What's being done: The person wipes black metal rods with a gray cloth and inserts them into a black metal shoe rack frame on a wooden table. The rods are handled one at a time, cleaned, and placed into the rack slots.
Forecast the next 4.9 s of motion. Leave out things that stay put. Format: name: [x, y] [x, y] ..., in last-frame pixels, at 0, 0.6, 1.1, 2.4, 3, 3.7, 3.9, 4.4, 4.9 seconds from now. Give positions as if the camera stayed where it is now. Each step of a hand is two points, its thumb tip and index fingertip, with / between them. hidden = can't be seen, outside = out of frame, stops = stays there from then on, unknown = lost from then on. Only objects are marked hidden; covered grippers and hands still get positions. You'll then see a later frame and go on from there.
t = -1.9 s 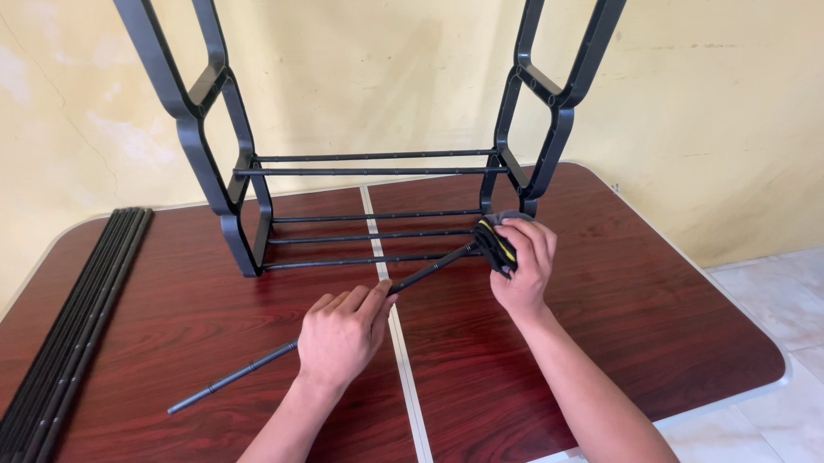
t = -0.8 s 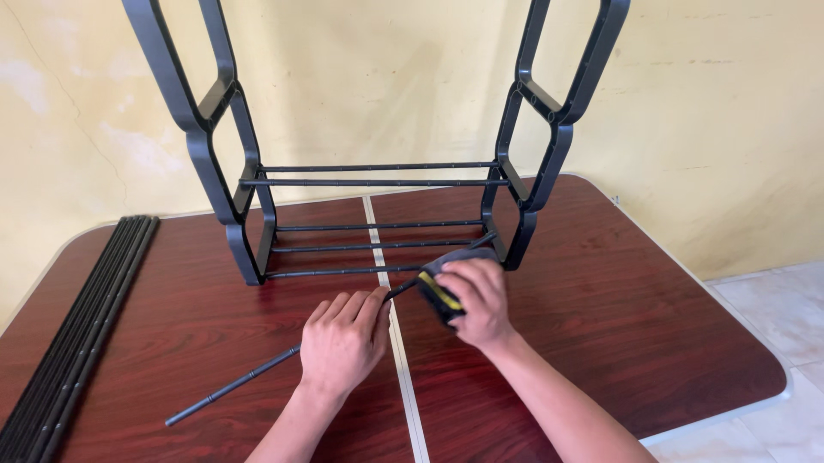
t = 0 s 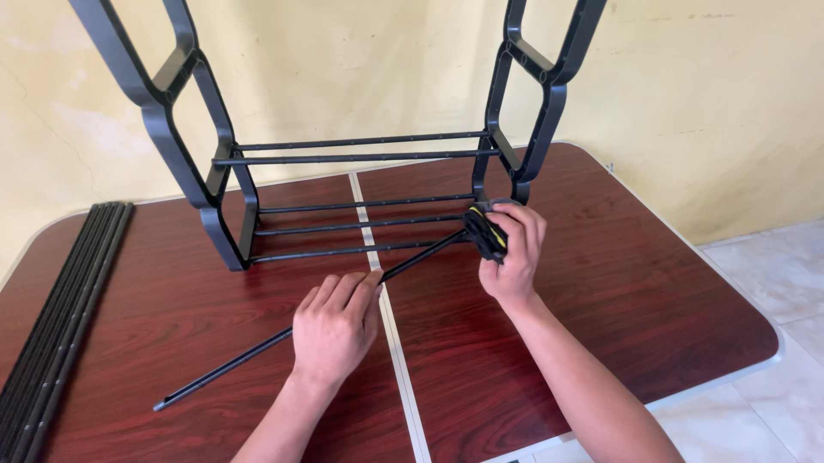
black metal rod: [335, 305] [337, 307] [346, 301] [345, 304] [352, 299] [354, 303] [354, 302] [361, 305] [361, 305]
gray cloth with yellow and black trim: [489, 229] [485, 233] [457, 255] [423, 286] [434, 277] [447, 263] [432, 280] [463, 251] [509, 223]
right hand: [480, 233]/[486, 218] [475, 236]/[481, 223] [441, 258]/[454, 242] [406, 297]/[411, 276] [415, 281]/[427, 262] [434, 266]/[444, 247] [411, 292]/[420, 270] [449, 247]/[461, 235] [503, 220]/[512, 211]

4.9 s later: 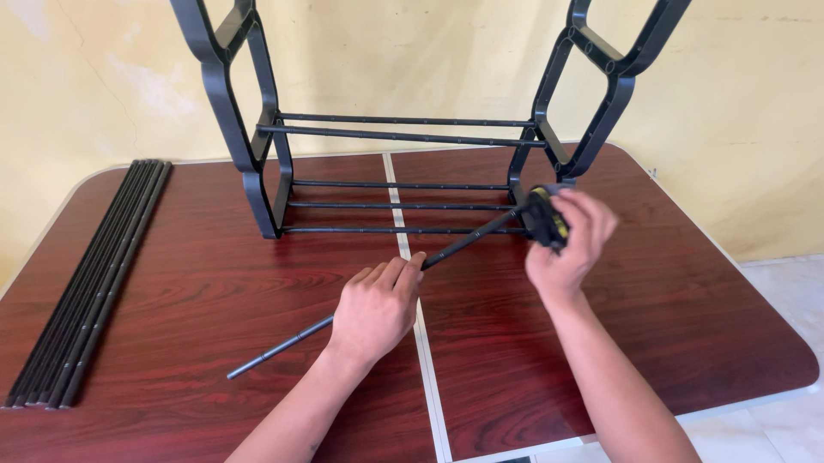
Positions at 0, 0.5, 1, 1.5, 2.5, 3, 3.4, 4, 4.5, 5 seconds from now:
black metal rod: [389, 284] [380, 287] [382, 289] [381, 287] [391, 285] [389, 287] [392, 285] [394, 290] [424, 294] [393, 294]
gray cloth with yellow and black trim: [546, 216] [464, 259] [495, 238] [513, 224] [488, 242] [523, 221] [455, 271] [480, 237] [540, 227] [536, 232]
left hand: [414, 275]/[415, 254] [411, 273]/[411, 253] [415, 279]/[416, 256] [416, 276]/[416, 254] [407, 282]/[416, 256] [419, 275]/[416, 257] [414, 276]/[414, 259] [418, 276]/[408, 278] [445, 280]/[433, 283] [418, 279]/[400, 291]
right hand: [539, 213]/[551, 204] [446, 267]/[453, 250] [476, 240]/[487, 223] [507, 231]/[513, 208] [474, 252]/[487, 227] [514, 222]/[522, 204] [442, 281]/[445, 261] [515, 225]/[481, 215] [577, 210]/[551, 202] [530, 217]/[541, 202]

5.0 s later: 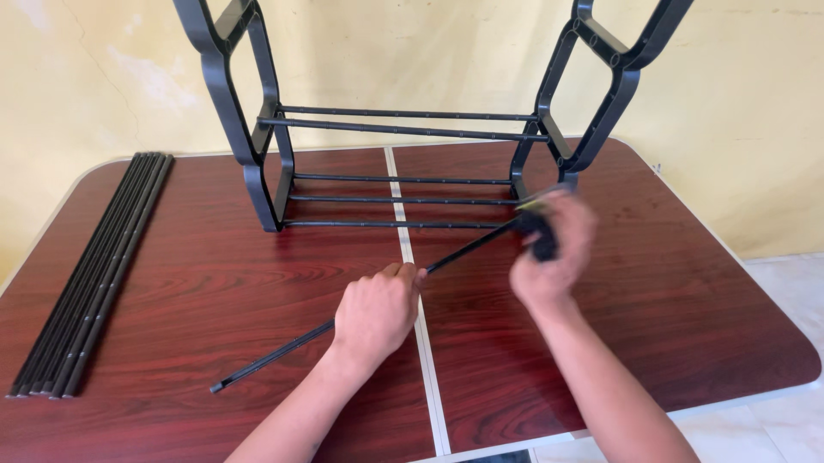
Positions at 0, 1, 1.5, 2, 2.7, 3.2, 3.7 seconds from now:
black metal rod: [397, 289] [400, 265] [395, 266] [389, 259] [373, 257] [385, 110] [455, 105]
gray cloth with yellow and black trim: [541, 229] [548, 217] [482, 243] [525, 224] [480, 246] [486, 237] [470, 252]
left hand: [421, 274]/[403, 286] [413, 266]/[391, 270] [415, 264]/[394, 276] [403, 258]/[387, 257] [404, 259]/[385, 256] [389, 230]/[374, 211] [440, 269]/[434, 236]
right hand: [535, 213]/[547, 198] [544, 211]/[553, 196] [455, 264]/[465, 258] [480, 229]/[502, 222] [481, 231]/[479, 219] [475, 235]/[475, 225] [451, 267]/[442, 255]

